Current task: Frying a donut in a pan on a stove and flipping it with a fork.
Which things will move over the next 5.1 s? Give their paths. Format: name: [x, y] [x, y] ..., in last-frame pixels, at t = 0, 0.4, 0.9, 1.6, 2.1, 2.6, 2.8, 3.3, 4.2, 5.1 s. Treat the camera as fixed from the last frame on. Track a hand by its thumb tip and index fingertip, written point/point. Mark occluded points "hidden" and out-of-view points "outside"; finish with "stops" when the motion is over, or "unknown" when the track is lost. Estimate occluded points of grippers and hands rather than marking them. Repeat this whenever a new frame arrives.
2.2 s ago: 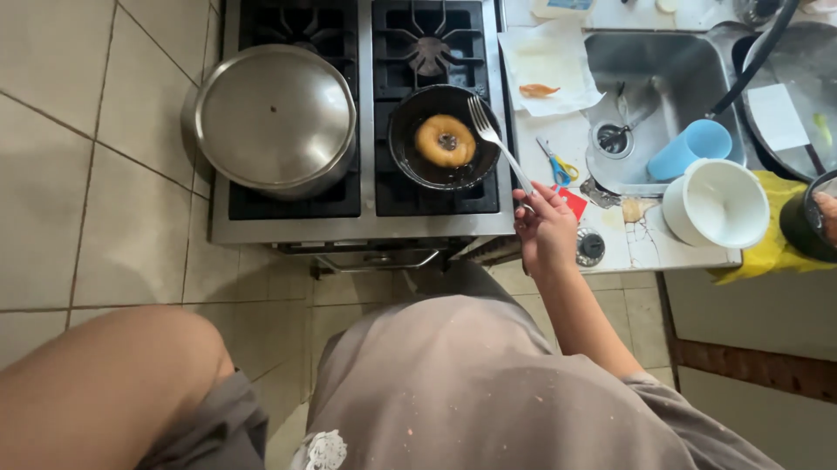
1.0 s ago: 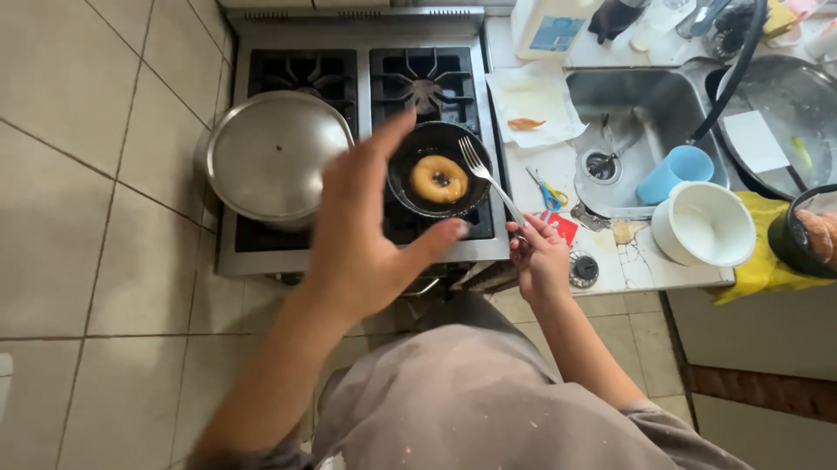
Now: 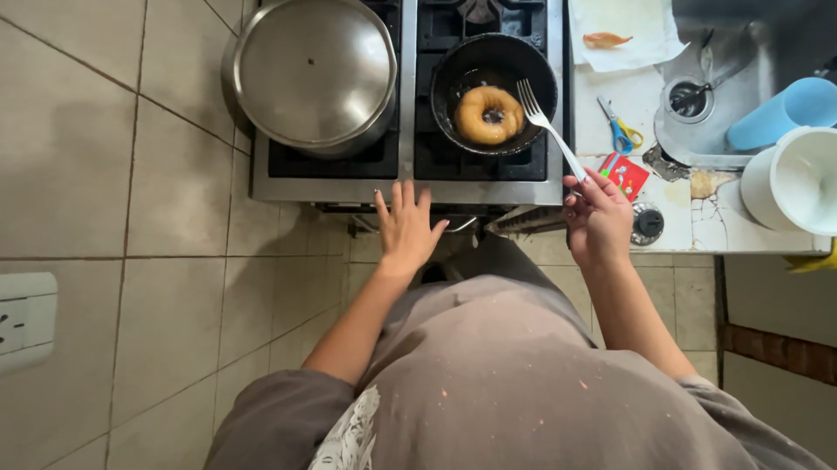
left hand: [445, 224]/[423, 187] [444, 226]/[415, 185] [447, 222]/[419, 200] [445, 225]/[420, 204] [443, 222]/[422, 206] [442, 223]/[423, 204] [439, 220]/[423, 205] [438, 220]/[425, 194] [462, 220]/[432, 161] [401, 63]/[354, 10]
right hand: [588, 181]/[586, 170] [588, 185]/[585, 174] [587, 187]/[585, 176] [594, 181]/[592, 171] [594, 181]/[592, 171] [594, 183]/[592, 173] [594, 182]/[592, 173] [597, 181]/[594, 172] [596, 179]/[593, 169] [607, 175]/[603, 165]

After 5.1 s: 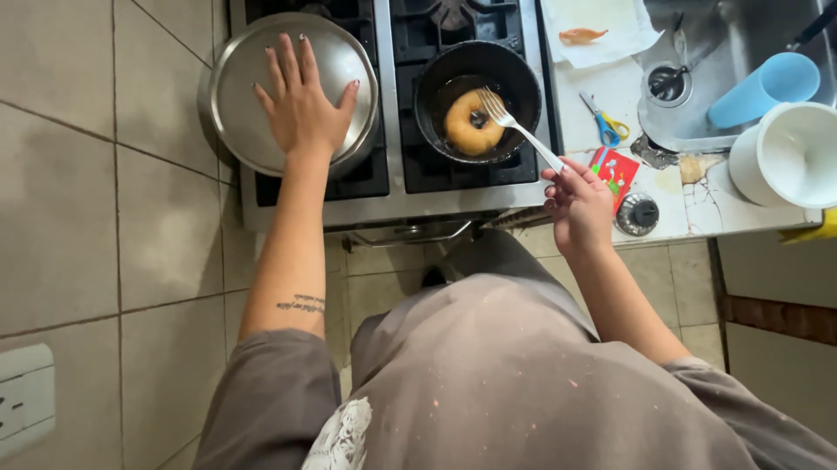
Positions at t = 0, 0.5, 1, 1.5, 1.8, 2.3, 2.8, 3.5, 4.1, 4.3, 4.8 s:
metal fork: [526, 133] [524, 117] [511, 111] [509, 110] [511, 108] [505, 114] [497, 112] [512, 102] [504, 95] stops
golden plain donut: [476, 121] [476, 121] [462, 120] [452, 104] [463, 101] [458, 115] [442, 116] [463, 115] [463, 104] stops
right hand: [566, 167]/[562, 158] [567, 148]/[561, 138] [538, 104]/[536, 101] [562, 115]/[549, 113] [566, 114]/[555, 110] [555, 113]/[543, 112] [535, 103]/[524, 104] [556, 97]/[545, 94] [545, 91]/[534, 89] stops

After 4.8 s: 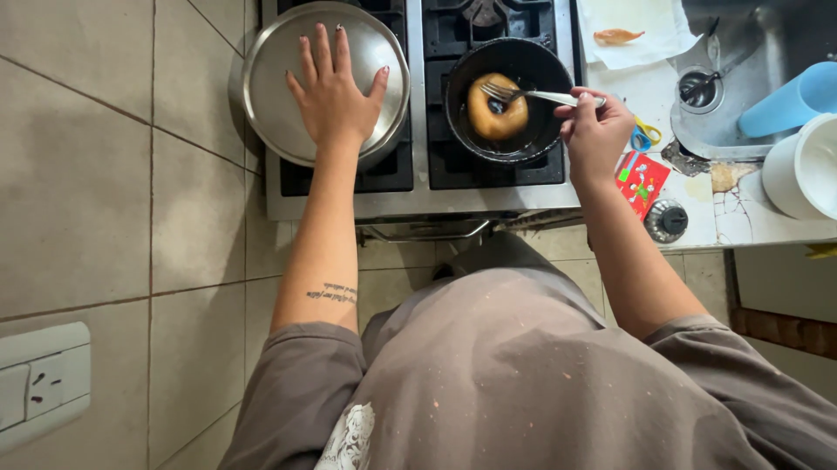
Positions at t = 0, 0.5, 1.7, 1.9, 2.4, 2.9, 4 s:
metal fork: [539, 95] [539, 87] [590, 102] [586, 107] [571, 119] [572, 115] [580, 104]
right hand: [585, 90]/[572, 89] [592, 84]/[578, 85] [644, 109]/[630, 104] [641, 113]/[625, 109] [627, 121]/[612, 119] [627, 126]/[611, 122] [634, 108]/[618, 104]

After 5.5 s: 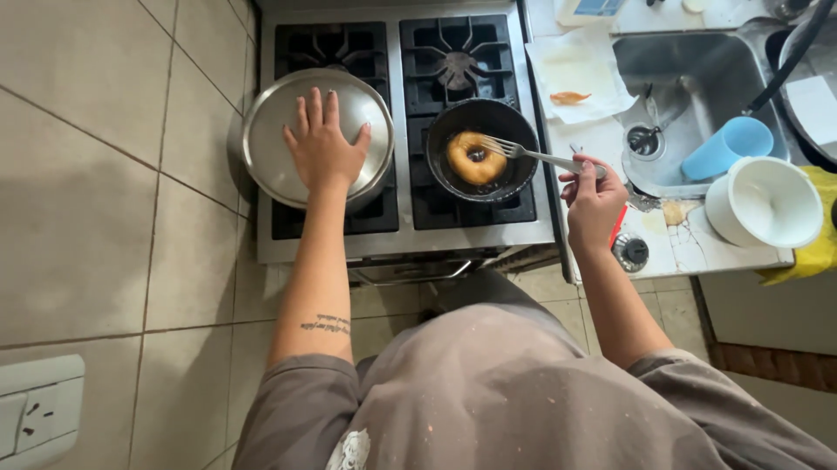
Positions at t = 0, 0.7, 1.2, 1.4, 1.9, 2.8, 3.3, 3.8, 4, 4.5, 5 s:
metal fork: [540, 157] [537, 166] [534, 153] [534, 154] [534, 161] [536, 169] [527, 168] [524, 167] [523, 170] [522, 173] [514, 189]
left hand: [366, 128]/[329, 93] [361, 134]/[324, 98] [358, 128]/[321, 93] [359, 128]/[323, 93] [359, 137]/[323, 102] [361, 142]/[324, 108] [358, 144]/[322, 111] [359, 149]/[323, 115] [360, 151]/[325, 118] stops
right hand: [588, 160]/[573, 157] [584, 172]/[571, 167] [582, 160]/[568, 154] [583, 161]/[569, 155] [582, 167]/[568, 162] [582, 176]/[569, 169] [568, 180]/[559, 170] [563, 180]/[554, 170] [562, 182]/[554, 174] [560, 190]/[552, 180] [551, 206]/[534, 193]

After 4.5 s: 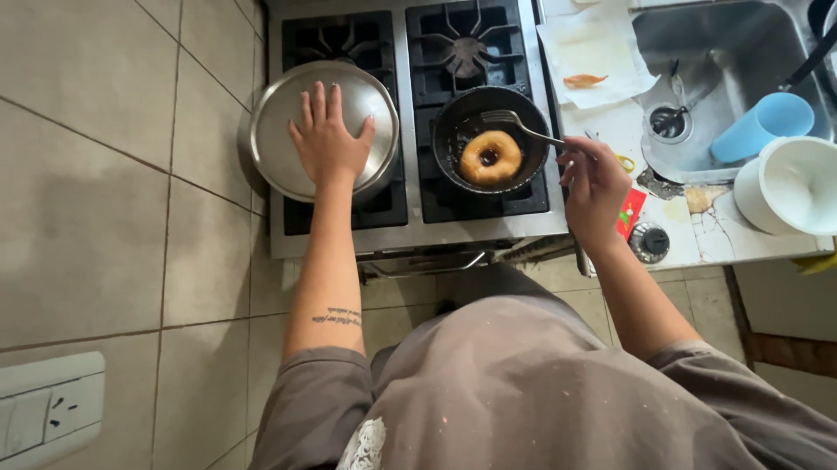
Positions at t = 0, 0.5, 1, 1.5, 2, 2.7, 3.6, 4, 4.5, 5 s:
metal fork: [535, 134] [527, 152] [530, 152] [526, 153] [521, 153] [528, 150] [525, 148] [523, 150] [512, 151] [510, 145]
golden plain donut: [490, 158] [490, 158] [490, 158] [490, 158] [490, 158] [490, 158] [490, 158] [490, 158] [473, 150] [472, 151]
right hand: [576, 151]/[567, 140] [566, 169]/[548, 154] [569, 165]/[553, 154] [563, 162]/[550, 152] [553, 157]/[541, 149] [563, 155]/[551, 148] [557, 153]/[547, 145] [554, 154]/[545, 147] [543, 143]/[537, 140] [538, 133]/[529, 134]

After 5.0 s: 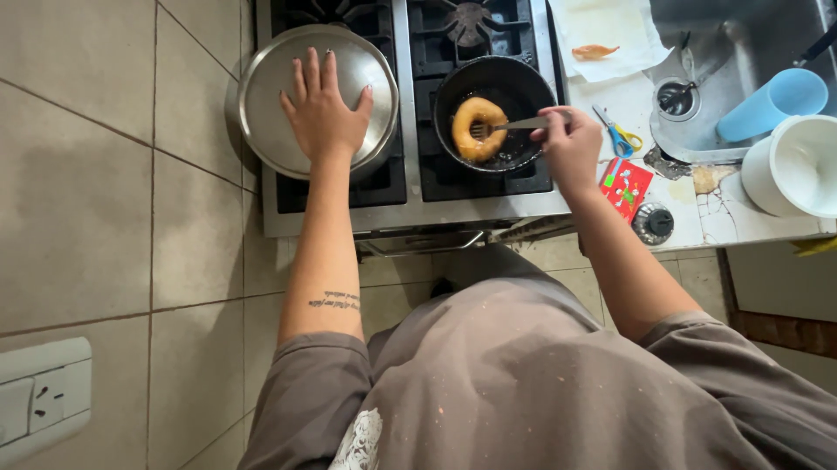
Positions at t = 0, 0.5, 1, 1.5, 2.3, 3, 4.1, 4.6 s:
metal fork: [519, 124] [545, 124] [559, 116] [560, 118] [557, 96] [598, 101] hidden hidden
left hand: [366, 89]/[326, 53] [367, 91]/[327, 55] [367, 89]/[325, 52] [365, 90]/[325, 53] [357, 83]/[318, 44] [366, 116]/[356, 102] [454, 243]/[452, 233] unknown
right hand: [549, 111]/[539, 112] [596, 117]/[584, 117] [596, 102]/[588, 105] [599, 112]/[589, 109] [597, 111]/[589, 97] [632, 107]/[620, 95] [583, 146]/[572, 145] unknown

